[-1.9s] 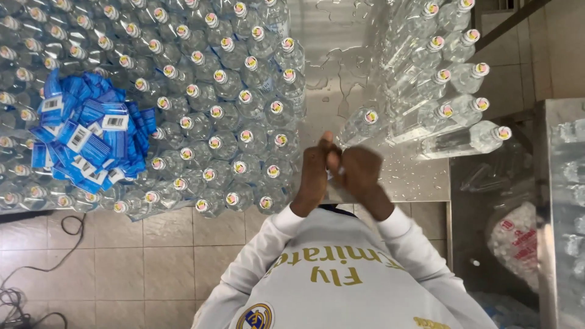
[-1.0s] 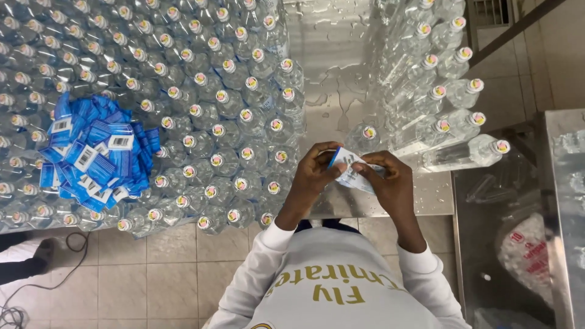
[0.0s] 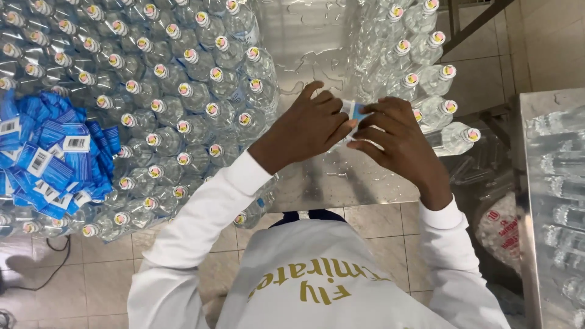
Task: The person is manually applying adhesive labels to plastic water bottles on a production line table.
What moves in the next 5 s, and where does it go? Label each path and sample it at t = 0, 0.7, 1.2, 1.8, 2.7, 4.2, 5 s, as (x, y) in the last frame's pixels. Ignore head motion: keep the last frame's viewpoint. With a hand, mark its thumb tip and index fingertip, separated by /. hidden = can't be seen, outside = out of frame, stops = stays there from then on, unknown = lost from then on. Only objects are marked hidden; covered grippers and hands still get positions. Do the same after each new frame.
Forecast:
blue and white label sleeve: (352, 117) (346, 122) (346, 119) (347, 120) (342, 129) (327, 134) (320, 137)
left hand: (354, 125)/(336, 128) (330, 124)/(329, 120) (328, 123)/(334, 107) (329, 120)/(334, 108) (319, 133)/(322, 118) (318, 137)/(320, 129) (315, 133)/(315, 131)
right hand: (347, 146)/(357, 140) (345, 140)/(346, 138) (354, 129)/(353, 122) (355, 122)/(351, 110) (350, 137)/(359, 115) (340, 147)/(353, 121) (327, 150)/(341, 126)

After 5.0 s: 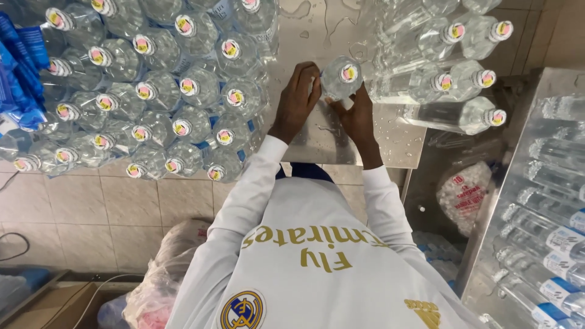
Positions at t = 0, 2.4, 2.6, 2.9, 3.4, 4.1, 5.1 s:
clear plastic water bottle: (341, 80) outside stops
blue and white label sleeve: (327, 90) outside stops
clear plastic water bottle: hidden hidden outside (315, 28) (332, 26) stops
blue and white label sleeve: hidden outside outside outside (202, 107) (271, 142) (311, 111)
left hand: (319, 79)/(320, 75) outside outside outside (212, 107)/(205, 90) (277, 95)/(276, 137) (308, 112)/(302, 82)

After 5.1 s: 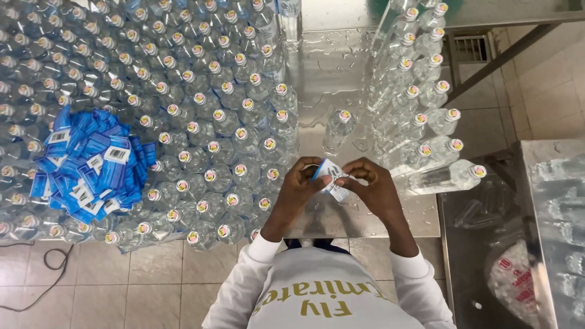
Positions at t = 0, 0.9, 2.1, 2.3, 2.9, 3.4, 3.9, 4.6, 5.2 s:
clear plastic water bottle: (338, 130) (338, 130) (346, 124) (346, 122) (347, 120) (348, 119) (346, 119) stops
blue and white label sleeve: (332, 179) (349, 121) (348, 115) (348, 119) (348, 116) (349, 119) (347, 120) (343, 125) (341, 127)
left hand: (330, 180)/(323, 162) (333, 110)/(332, 107) (335, 107)/(338, 99) (336, 113)/(342, 103) (335, 116)/(340, 104) (337, 108)/(339, 100) (334, 113)/(333, 104) (329, 127)/(325, 112) (329, 121)/(330, 112)
right hand: (337, 183)/(343, 170) (351, 146)/(359, 142) (356, 118)/(356, 112) (357, 112)/(363, 115) (357, 118)/(363, 97) (360, 112)/(356, 105) (358, 109)/(351, 104) (358, 124)/(359, 111) (355, 125)/(357, 110)

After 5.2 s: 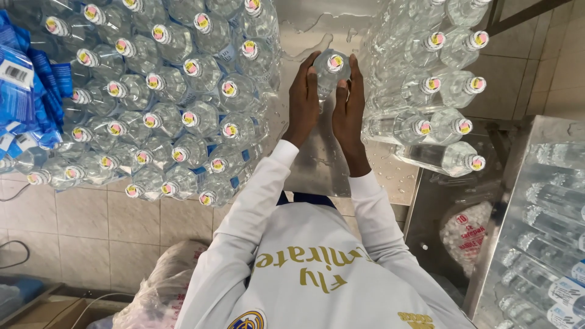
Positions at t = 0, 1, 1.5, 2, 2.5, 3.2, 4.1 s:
clear plastic water bottle: (330, 72) (327, 77) (312, 57) outside outside stops
blue and white label sleeve: (324, 82) (318, 88) (305, 69) outside outside stops
clear plastic water bottle: hidden hidden hidden hidden hidden (342, 93) (244, 173)
blue and white label sleeve: hidden hidden hidden hidden hidden outside (87, 110)
left hand: (311, 69)/(318, 52) (308, 78)/(310, 68) (291, 72)/(287, 60) (197, 225)/(207, 200) (66, 211)/(73, 193) (8, 128)/outside (70, 122)/(52, 122)
right hand: (344, 81)/(352, 57) (330, 100)/(351, 75) (299, 77)/(331, 51) outside (353, 26)/(363, 5) (349, 79)/(367, 74) (247, 152)/(245, 128)

